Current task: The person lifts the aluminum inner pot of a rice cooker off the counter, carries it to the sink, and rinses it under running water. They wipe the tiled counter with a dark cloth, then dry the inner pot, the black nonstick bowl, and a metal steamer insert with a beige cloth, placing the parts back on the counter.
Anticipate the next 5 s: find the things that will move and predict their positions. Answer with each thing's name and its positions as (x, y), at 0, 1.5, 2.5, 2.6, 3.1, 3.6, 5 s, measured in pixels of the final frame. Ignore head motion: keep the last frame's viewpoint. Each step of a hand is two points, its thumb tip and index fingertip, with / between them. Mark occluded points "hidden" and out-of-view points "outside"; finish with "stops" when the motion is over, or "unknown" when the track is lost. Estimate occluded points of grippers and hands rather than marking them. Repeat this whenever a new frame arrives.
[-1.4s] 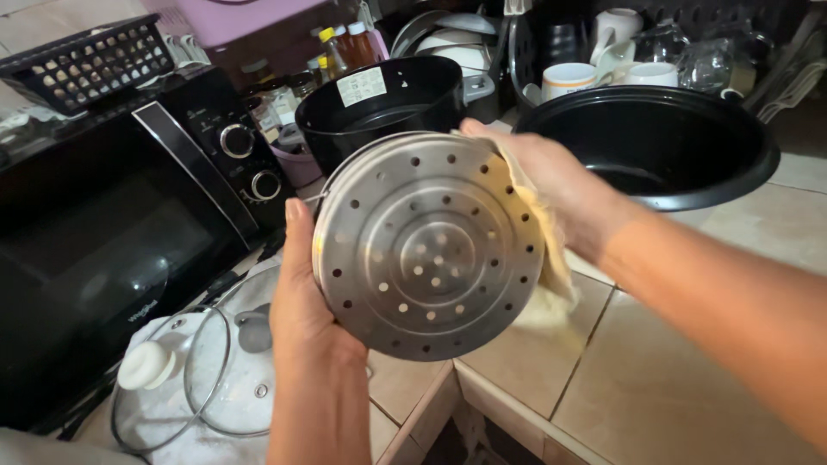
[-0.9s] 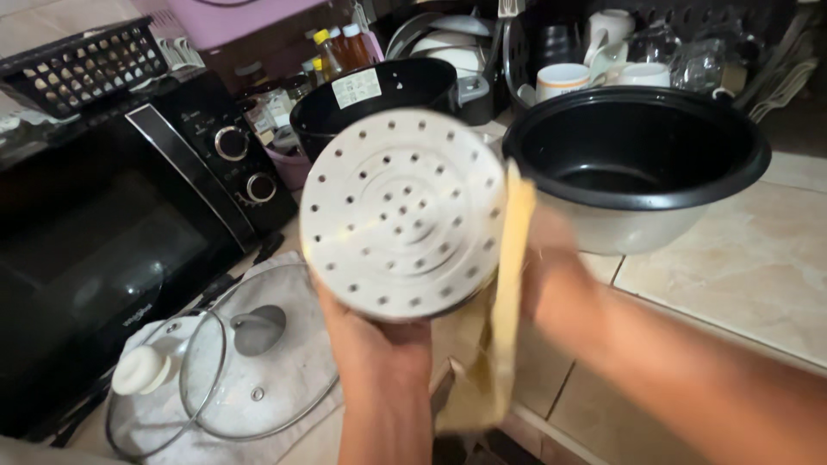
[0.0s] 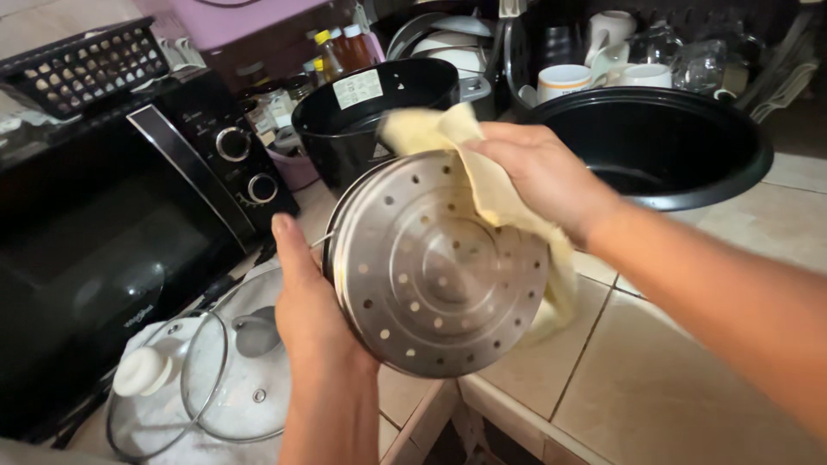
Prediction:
metal steamer insert: (437, 265) (454, 267) (398, 249) (405, 255) (409, 216) (412, 219) (396, 224)
beige cloth: (504, 200) (473, 184) (462, 295) (470, 287) (423, 280) (461, 263) (439, 276)
left hand: (281, 224)/(364, 227) (350, 245)/(435, 279) (363, 226)/(369, 203) (367, 225)/(371, 200) (352, 202)/(340, 175) (351, 197)/(339, 169) (340, 208)/(328, 200)
right hand: (469, 145)/(448, 151) (452, 141)/(445, 177) (413, 342)/(396, 320) (410, 324)/(395, 294) (413, 267)/(407, 232) (442, 351)/(418, 301) (437, 331)/(408, 286)

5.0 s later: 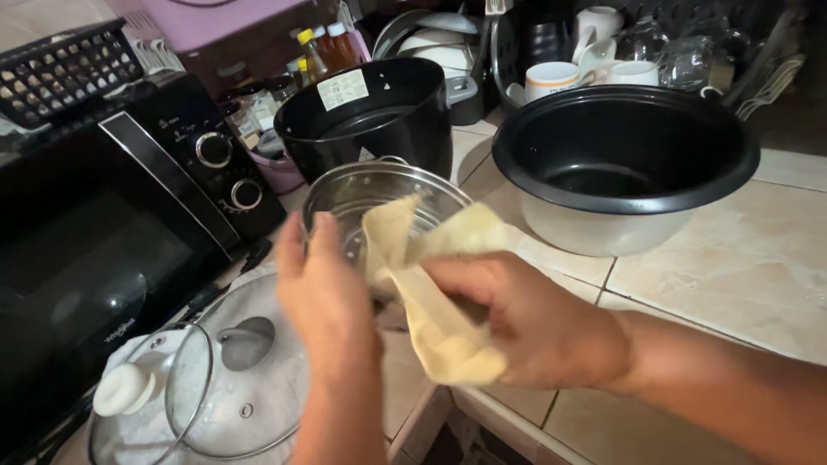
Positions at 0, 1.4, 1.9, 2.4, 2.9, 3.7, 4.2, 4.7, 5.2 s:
metal steamer insert: (385, 230) (273, 250) (320, 203) (417, 178) (497, 187) (464, 160) (472, 148) (502, 165) (476, 124)
beige cloth: (433, 284) (456, 320) (440, 238) (501, 322) (489, 243) (507, 288) (528, 289) (447, 171) (498, 233)
left hand: (327, 215)/(314, 206) (313, 204)/(309, 184) (354, 177)/(355, 158) (365, 198)/(372, 179) (400, 171)/(395, 157) (342, 183)/(350, 171) (333, 166)/(354, 159) (389, 149)/(402, 140) (362, 175)/(354, 153)
right hand: (433, 341)/(401, 295) (420, 294)/(405, 294) (432, 194)/(432, 187) (425, 268)/(417, 271) (474, 193)/(471, 186) (407, 259)/(415, 276) (454, 291)/(454, 290) (415, 127)/(410, 91) (514, 195)/(522, 177)

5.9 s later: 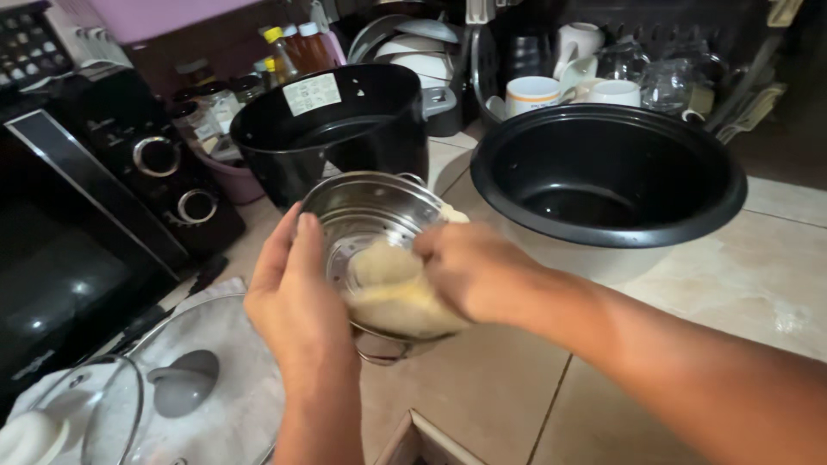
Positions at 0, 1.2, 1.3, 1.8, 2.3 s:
metal steamer insert: (381, 258) (474, 251) (474, 251) (423, 270) (423, 270)
beige cloth: (394, 291) (661, 304) (658, 285) (470, 291) (378, 239)
left hand: (303, 222)/(302, 204) (401, 234)/(400, 228) (405, 237)/(403, 230) (370, 246)/(364, 246) (113, 368)/(55, 357)
right hand: (432, 269)/(421, 250) (641, 263)/(666, 253) (628, 249)/(639, 228) (463, 224)/(475, 216) (385, 225)/(373, 225)

